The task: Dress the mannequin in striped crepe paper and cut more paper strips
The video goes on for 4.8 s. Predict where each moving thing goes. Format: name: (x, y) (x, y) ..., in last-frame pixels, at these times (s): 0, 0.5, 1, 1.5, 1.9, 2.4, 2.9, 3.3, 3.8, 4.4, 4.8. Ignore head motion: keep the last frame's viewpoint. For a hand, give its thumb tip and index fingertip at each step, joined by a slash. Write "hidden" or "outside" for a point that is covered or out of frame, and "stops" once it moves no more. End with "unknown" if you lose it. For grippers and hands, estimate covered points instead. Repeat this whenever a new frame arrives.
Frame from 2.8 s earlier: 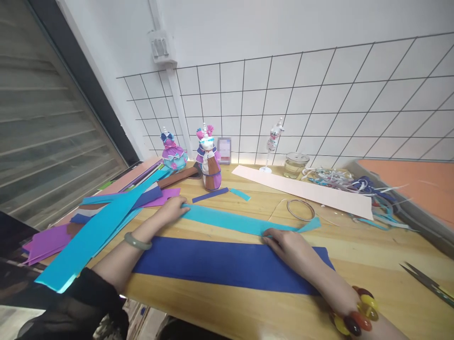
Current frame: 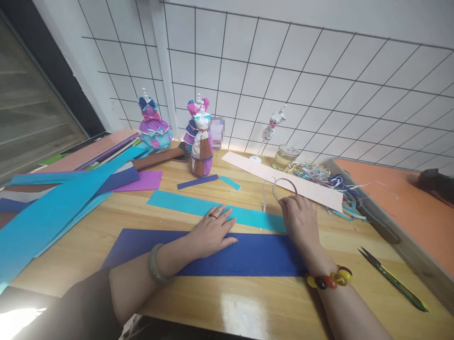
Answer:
wide dark blue crepe paper sheet: (219, 259) (219, 259) (219, 259) (219, 259) (219, 259) (219, 259) (219, 259) (219, 259) (224, 256) (233, 236) (237, 237)
coil of thin wire: (285, 192) (286, 203) (287, 204) (287, 201) (290, 200) (304, 203) (317, 212) stops
right hand: (282, 204)/(281, 203) (285, 207)/(285, 208) (269, 211)/(266, 212) (281, 206)/(281, 209) (284, 207)/(281, 208) (306, 208)/(301, 201) (269, 219)/(271, 221) (274, 212)/(272, 209) (256, 237)/(257, 240) (260, 228)/(259, 231) (250, 253)/(249, 255)

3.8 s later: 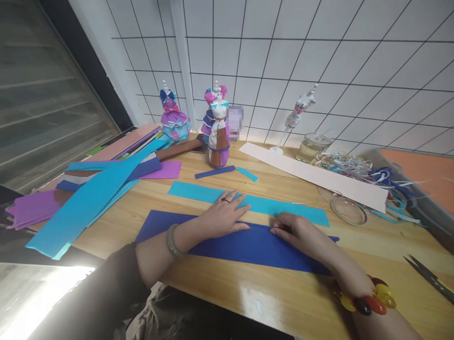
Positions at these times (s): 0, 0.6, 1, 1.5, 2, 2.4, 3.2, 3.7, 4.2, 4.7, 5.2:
wide dark blue crepe paper sheet: (238, 244) (249, 226) (253, 227) (253, 227) (252, 227) stops
left hand: (249, 228)/(250, 207) (247, 240)/(241, 226) (251, 247)/(246, 229) (249, 234)/(247, 235) (251, 237)/(246, 237) (253, 235)/(245, 236) (256, 232)/(245, 233) stops
right hand: (273, 229)/(274, 232) (278, 221)/(276, 223) (266, 244)/(264, 246) (266, 240)/(264, 240) (276, 240)/(277, 245) (302, 247)/(311, 255) (343, 257)/(350, 271) (346, 258)/(356, 272) (346, 260)/(359, 274) (346, 261)/(368, 279) (347, 261)/(370, 280)

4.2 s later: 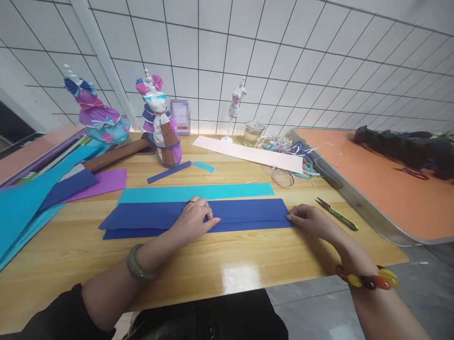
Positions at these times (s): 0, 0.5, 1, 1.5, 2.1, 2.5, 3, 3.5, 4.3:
left hand: (220, 219)/(209, 224) (220, 220)/(209, 223) (220, 221)/(208, 224) (220, 223)/(208, 225) (220, 223)/(209, 225) (220, 222)/(209, 225) (220, 223)/(210, 224) (219, 222)/(217, 215) (213, 225)/(232, 225)
right hand: (285, 217)/(294, 223) (285, 217)/(299, 224) (286, 217)/(300, 224) (284, 218)/(294, 224) (284, 219)/(295, 224) (283, 216)/(298, 224) (284, 215)/(298, 223) (288, 216)/(290, 214) (277, 225)/(252, 219)

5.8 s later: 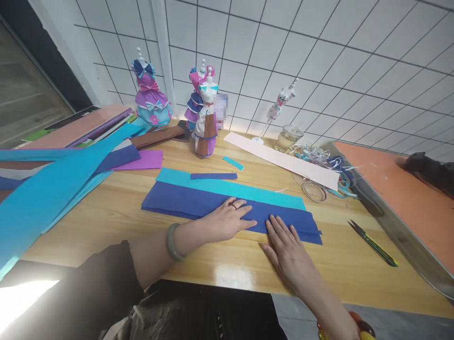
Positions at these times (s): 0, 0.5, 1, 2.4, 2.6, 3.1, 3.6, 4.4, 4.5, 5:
left hand: (244, 224)/(256, 225) (242, 222)/(251, 221) (208, 215)/(203, 217) (161, 206)/(153, 208) (160, 205)/(150, 208) (160, 206)/(149, 207) (152, 204)/(146, 200) (197, 231)/(202, 211) (220, 255)/(219, 220) (253, 274)/(243, 225)
right hand: (262, 245)/(265, 223) (249, 245)/(255, 221) (249, 246)/(255, 221) (252, 252)/(255, 224) (253, 251)/(255, 225) (253, 253)/(255, 226) (253, 253)/(256, 227) (251, 253)/(255, 225) stops

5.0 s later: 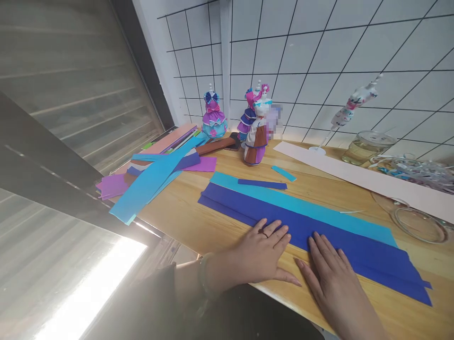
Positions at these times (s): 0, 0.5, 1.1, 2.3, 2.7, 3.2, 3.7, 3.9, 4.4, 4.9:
left hand: (300, 289)/(291, 236) (279, 267)/(271, 224) (247, 241)/(243, 211) (218, 216)/(206, 194) (247, 242)/(243, 214) (246, 239)/(243, 213) (266, 251)/(263, 222) (277, 257)/(278, 231) (238, 232)/(239, 209) (224, 223)/(224, 202)
right hand: (299, 266)/(306, 242) (299, 267)/(307, 242) (299, 268)/(308, 242) (299, 268)/(308, 242) (297, 261)/(307, 239) (371, 291)/(389, 273) (326, 272)/(340, 249) (280, 263)/(281, 234) (377, 297)/(395, 274) (382, 291)/(388, 274)

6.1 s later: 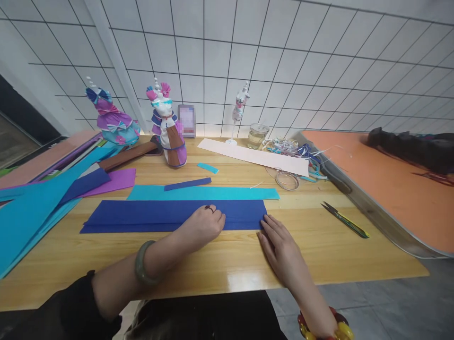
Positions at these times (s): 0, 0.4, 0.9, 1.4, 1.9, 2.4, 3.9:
wide dark blue crepe paper sheet: (181, 214) (177, 214) (182, 222) (189, 221) (188, 229) (194, 218) (231, 215)
left hand: (215, 222)/(221, 220) (213, 214)/(211, 205) (207, 209)/(199, 207) (204, 209)/(193, 209) (203, 212)/(191, 211) (203, 208)/(197, 206) unknown
right hand: (260, 236)/(259, 223) (260, 236)/(259, 223) (265, 237)/(262, 224) (254, 231)/(251, 221) (240, 219)/(236, 213) (229, 212)/(226, 211) (250, 150)/(242, 150)

